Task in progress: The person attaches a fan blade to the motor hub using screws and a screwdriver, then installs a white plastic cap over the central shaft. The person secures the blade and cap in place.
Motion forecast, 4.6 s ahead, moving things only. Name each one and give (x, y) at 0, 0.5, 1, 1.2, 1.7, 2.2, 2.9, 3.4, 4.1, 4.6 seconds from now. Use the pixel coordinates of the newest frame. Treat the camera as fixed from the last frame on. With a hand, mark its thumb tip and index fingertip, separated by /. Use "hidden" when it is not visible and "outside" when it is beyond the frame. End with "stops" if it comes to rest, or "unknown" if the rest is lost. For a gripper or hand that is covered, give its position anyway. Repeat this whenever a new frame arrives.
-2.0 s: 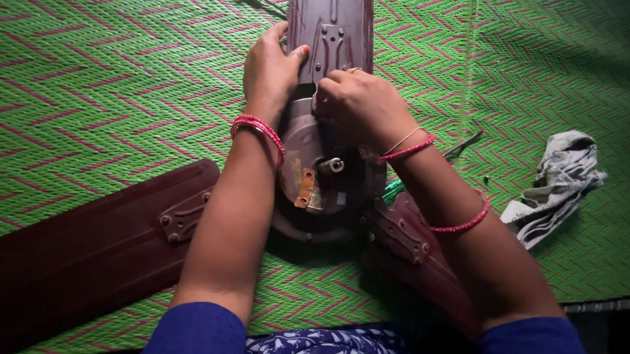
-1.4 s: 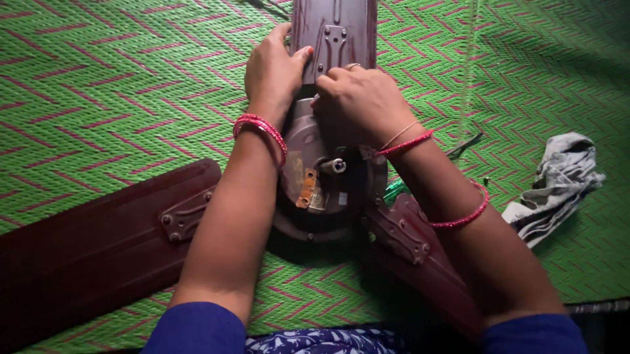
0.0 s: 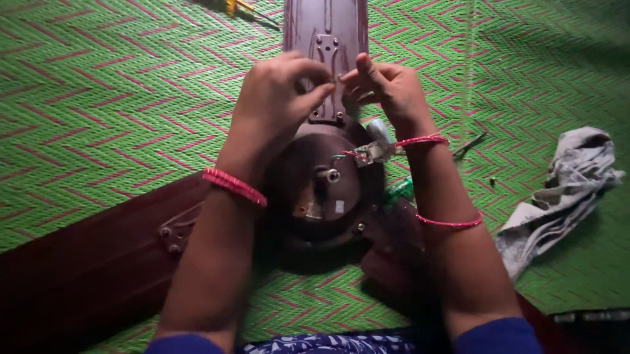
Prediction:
maroon fan blade: (327, 36) (332, 32) (332, 25) (332, 22) (333, 22) (332, 22) (326, 24) stops
small metal screw: (336, 80) (317, 107) (308, 98) (308, 96) (307, 96) hidden hidden hidden hidden hidden
left hand: (328, 90)/(325, 82) (310, 122)/(311, 107) (304, 113)/(301, 101) (304, 109)/(301, 98) (303, 109)/(300, 98) (309, 114)/(310, 97) (305, 114)/(315, 101) (301, 115)/(313, 100) (311, 115)/(306, 111) (299, 116)/(309, 97)
right hand: (365, 66)/(354, 80) (352, 59)/(345, 50) (350, 61)/(348, 50) (351, 58)/(349, 45) (350, 60)/(349, 47) (350, 61)/(348, 46) (344, 60)/(343, 45) stops

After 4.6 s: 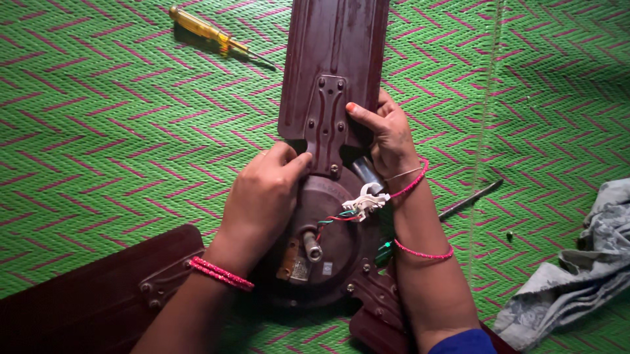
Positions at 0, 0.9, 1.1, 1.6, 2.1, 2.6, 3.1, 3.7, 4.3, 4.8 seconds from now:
maroon fan blade: (332, 70) (329, 70) (329, 68) (327, 67) (329, 67) (330, 65) (331, 63) (331, 62) (348, 64) (376, 69)
left hand: (297, 175)/(309, 155) (293, 180)/(305, 159) (290, 180)/(306, 158) (284, 181)/(302, 154) (288, 178)/(304, 156) (295, 178)/(305, 157) (299, 174)/(306, 152) (295, 173)/(303, 155) (285, 170)/(291, 142) (289, 165)/(289, 145)
right hand: (350, 107)/(351, 89) (347, 107)/(347, 86) (347, 104)/(348, 84) (347, 104)/(345, 82) (348, 105)/(346, 83) (347, 103)/(349, 81) (349, 102)/(350, 80) (348, 101)/(350, 77) (365, 102)/(369, 83) (398, 81)/(387, 81)

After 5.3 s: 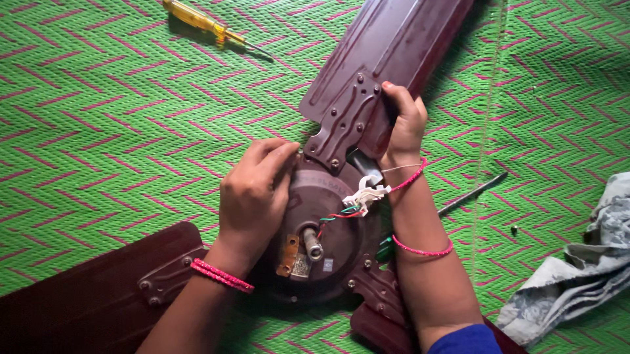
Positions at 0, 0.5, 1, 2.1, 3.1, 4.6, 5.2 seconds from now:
maroon fan blade: (374, 69) (327, 63) (337, 61) (329, 61) stops
left hand: (292, 164)/(294, 144) (291, 169)/(300, 146) (290, 169)/(301, 146) (293, 174)/(310, 155) (287, 176)/(307, 152) (287, 169)/(302, 149) (305, 166)/(300, 157)
right hand: (393, 85)/(392, 84) (345, 98)/(366, 48) (354, 97)/(378, 57) (337, 82)/(367, 22) (345, 97)/(370, 46) stops

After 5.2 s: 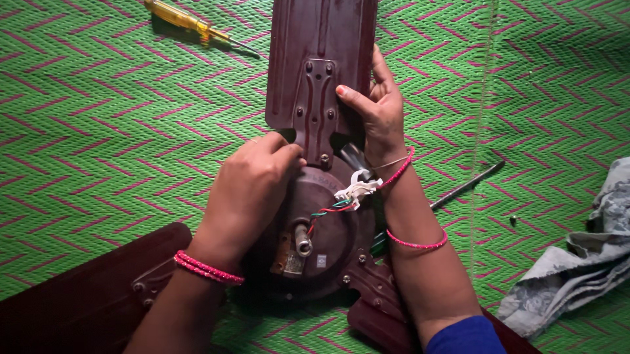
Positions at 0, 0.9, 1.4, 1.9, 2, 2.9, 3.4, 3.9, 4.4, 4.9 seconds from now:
left hand: (301, 164)/(295, 155) (291, 163)/(303, 147) (298, 164)/(296, 157) (292, 163)/(302, 152) (293, 165)/(303, 151) (292, 167)/(302, 146) (303, 165)/(298, 141) (291, 164)/(301, 146) (294, 165)/(303, 147) (285, 166)/(300, 148)

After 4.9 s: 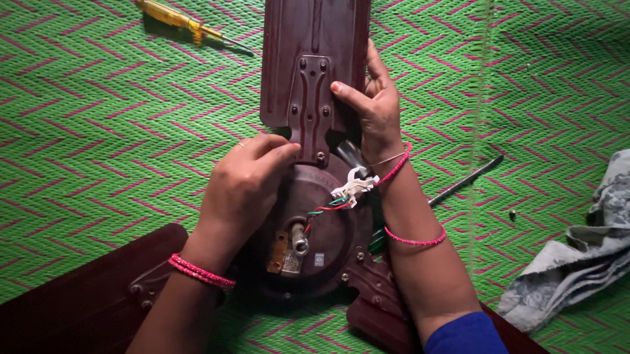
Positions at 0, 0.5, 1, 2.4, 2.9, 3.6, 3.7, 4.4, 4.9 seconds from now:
small metal screw: hidden (293, 152) hidden hidden (278, 138) (278, 135) (266, 124) hidden hidden
white plastic cap: (354, 186) (354, 186) (354, 186) (354, 186) (354, 186) (354, 186) (354, 186) (354, 186) (377, 186)
silver cylindrical capacitor: (350, 154) (350, 154) (350, 154) (350, 154) (350, 154) (350, 154) (350, 154) (359, 165) (401, 166)
left hand: (280, 166)/(295, 147) (302, 160)/(285, 156) (289, 162)/(294, 149) (293, 164)/(293, 148) (268, 135)/(271, 131) (268, 133)/(270, 127) (265, 129)/(263, 117) (247, 115)/(246, 107) (339, 213)/(334, 175)
right hand: (334, 87)/(360, 34) (333, 88)/(358, 33) (332, 87)/(360, 32) (336, 87)/(363, 30) (336, 85)/(358, 29) (342, 86)/(358, 39) (340, 82)/(352, 39) (355, 130)/(370, 141) (417, 139)/(416, 120)

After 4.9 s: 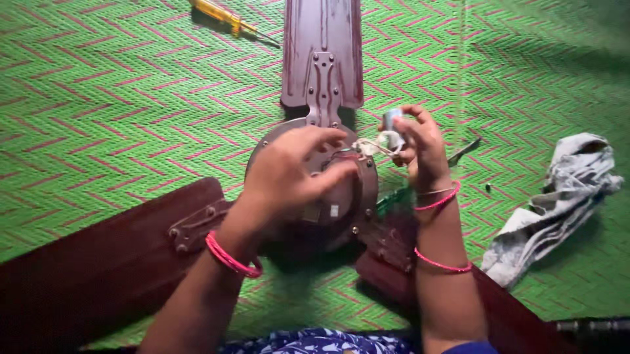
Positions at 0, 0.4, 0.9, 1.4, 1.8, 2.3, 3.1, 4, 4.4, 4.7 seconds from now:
white plastic cap: (374, 148) (383, 176) (394, 202) (384, 206) (376, 229) (373, 220) (327, 195) (323, 148) (326, 165) (332, 193)
silver cylindrical capacitor: (394, 126) (416, 169) (417, 215) (406, 235) (395, 256) (383, 251) (359, 241) (363, 220) (364, 212) (359, 238)
left hand: (344, 168)/(339, 137) (344, 166)/(352, 151) (351, 178)/(364, 166) (323, 179)/(322, 167) (363, 229)/(368, 185) (364, 217)/(362, 183) (316, 187)/(307, 160) (305, 154)/(303, 127) (310, 166)/(307, 137) (314, 186)/(315, 160)
right hand: (399, 123)/(398, 109) (404, 187)/(426, 131) (388, 198)/(417, 162) (413, 184)/(400, 199) (396, 197)/(370, 211) (367, 229)/(377, 196) (350, 190)/(341, 173) (352, 141)/(349, 111) (355, 156)/(346, 132) (360, 180)/(352, 156)

